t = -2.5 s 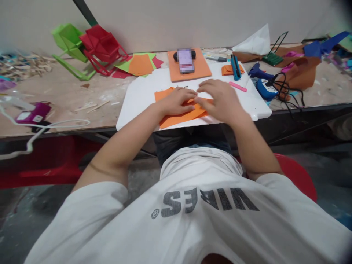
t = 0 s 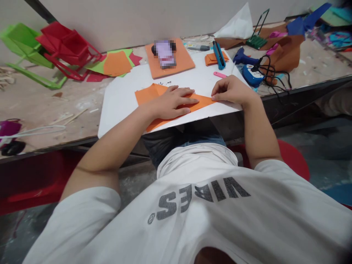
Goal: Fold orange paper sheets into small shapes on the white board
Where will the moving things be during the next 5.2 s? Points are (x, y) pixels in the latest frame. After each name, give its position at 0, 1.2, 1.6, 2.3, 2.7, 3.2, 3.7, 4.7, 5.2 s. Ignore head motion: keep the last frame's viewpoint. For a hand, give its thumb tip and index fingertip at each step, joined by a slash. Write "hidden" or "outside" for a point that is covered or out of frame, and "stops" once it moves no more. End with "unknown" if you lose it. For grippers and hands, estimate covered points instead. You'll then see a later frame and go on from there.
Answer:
left hand: (191, 110)/(198, 105) (191, 110)/(198, 104) (191, 110)/(197, 104) (191, 110)/(198, 104) (191, 110)/(198, 104) (191, 109)/(197, 103) (190, 109)/(198, 104) (181, 106)/(188, 94) (177, 104)/(167, 86)
right hand: (208, 103)/(213, 97) (207, 103)/(214, 98) (214, 103)/(218, 99) (205, 105)/(210, 100) (213, 103)/(218, 98) (206, 103)/(211, 99) (195, 106)/(193, 103) (193, 107)/(190, 103) (195, 107)/(188, 104)

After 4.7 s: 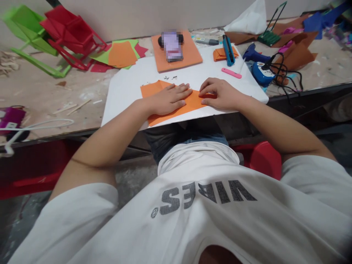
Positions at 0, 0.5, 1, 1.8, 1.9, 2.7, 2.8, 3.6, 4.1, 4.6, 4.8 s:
large folded orange paper sheet: (179, 104) (179, 101) (179, 103) (184, 101) (183, 100) (184, 79) (188, 73) (199, 102) (197, 101) (192, 107) (193, 109)
left hand: (186, 102)/(194, 90) (182, 100)/(173, 80) (184, 100)/(176, 81) (184, 100)/(179, 82) (184, 100)/(179, 82) (160, 69)/(153, 60) (159, 86)/(153, 75) (154, 103)/(162, 108) (155, 100)/(160, 100) (176, 110)/(174, 112) (184, 114)/(179, 113)
right hand: (199, 104)/(195, 100) (200, 104)/(193, 100) (190, 100)/(176, 93) (239, 84)/(231, 88) (239, 84)/(231, 88) (216, 55)/(215, 61) (235, 73)/(232, 90) (190, 93)/(186, 81) (191, 96)/(187, 85) (188, 97)/(185, 86) (187, 94)/(187, 86)

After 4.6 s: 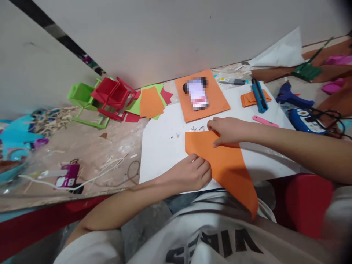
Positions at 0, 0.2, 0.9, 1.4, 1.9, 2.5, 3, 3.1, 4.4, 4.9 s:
large folded orange paper sheet: (223, 161) (225, 165) (226, 162) (227, 159) (229, 156) (230, 151) (228, 148) (228, 149) (244, 165) (243, 165)
left hand: (208, 171)/(206, 170) (218, 178)/(211, 174) (233, 175)/(234, 166) (239, 183)/(244, 168) (239, 188)/(243, 171) (222, 183)/(211, 160) (221, 183)/(217, 161) (221, 182)/(218, 162) (209, 159)/(203, 151) (209, 158)/(199, 150)
right hand: (215, 144)/(211, 131) (214, 142)/(214, 132) (239, 163)/(237, 167) (243, 165)/(241, 167) (247, 175)/(244, 169) (240, 188)/(233, 172) (253, 181)/(240, 169) (261, 182)/(248, 172) (296, 202)/(297, 211) (295, 206)/(294, 209)

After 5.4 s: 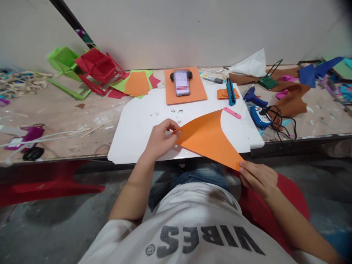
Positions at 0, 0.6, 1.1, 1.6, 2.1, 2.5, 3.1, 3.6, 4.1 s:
large folded orange paper sheet: (209, 139) (201, 130) (208, 130) (205, 133) (204, 132) (205, 132) stops
left hand: (178, 131)/(177, 131) (181, 148)/(187, 148) (186, 162)/(192, 157) (178, 165)/(181, 158) (178, 167)/(182, 159) (179, 166)/(183, 159) (181, 165)/(182, 156) (184, 167)/(187, 159) (189, 168)/(192, 159)
right hand: (240, 168)/(236, 172) (219, 136)/(211, 124) (201, 146)/(186, 143) (206, 147)/(187, 145) (205, 149)/(186, 146) (206, 150)/(188, 147) (207, 149)/(192, 149) (209, 150)/(193, 147) (212, 153)/(192, 145)

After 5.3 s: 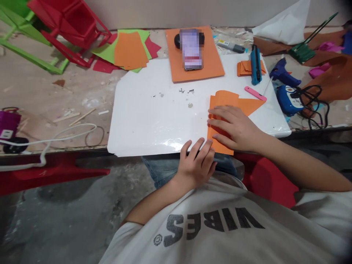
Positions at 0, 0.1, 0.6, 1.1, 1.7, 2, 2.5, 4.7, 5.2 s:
large folded orange paper sheet: (228, 117) (229, 118) (230, 118) (230, 114) (229, 114) (229, 117) (228, 119) (188, 164) (185, 146)
left hand: (216, 160)/(215, 150) (216, 157)/(216, 150) (223, 160)/(220, 142) (224, 159)/(219, 141) (225, 161)/(220, 141) (225, 162)/(221, 141) (222, 157)/(222, 143) (181, 194)/(191, 199) (192, 165)/(199, 169)
right hand: (214, 134)/(203, 122) (212, 130)/(201, 114) (209, 130)/(202, 105) (220, 144)/(204, 130) (218, 155)/(202, 129) (212, 139)/(206, 113) (206, 112)/(209, 96) (233, 154)/(257, 107) (209, 155)/(206, 125)

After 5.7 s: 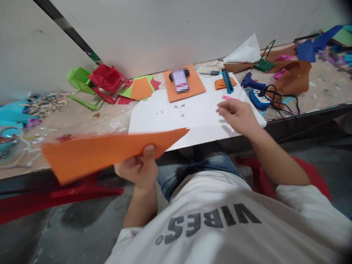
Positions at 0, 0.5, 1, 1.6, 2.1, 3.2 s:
large folded orange paper sheet: (110, 153) (186, 126) (187, 127) (188, 123) (189, 124) (192, 121)
pink utility knife: (230, 98) (228, 98) (221, 108) (199, 133) (199, 130) (205, 98)
left hand: (153, 144)/(146, 141) (185, 119)/(183, 115) (186, 131)/(180, 121) (187, 130)/(182, 124) (185, 133)/(186, 128) (186, 127)/(189, 122)
right hand: (216, 111)/(214, 110) (229, 102)/(230, 97) (219, 108)/(221, 109) (202, 131)/(199, 132) (198, 131)/(195, 131) (202, 105)/(205, 104)

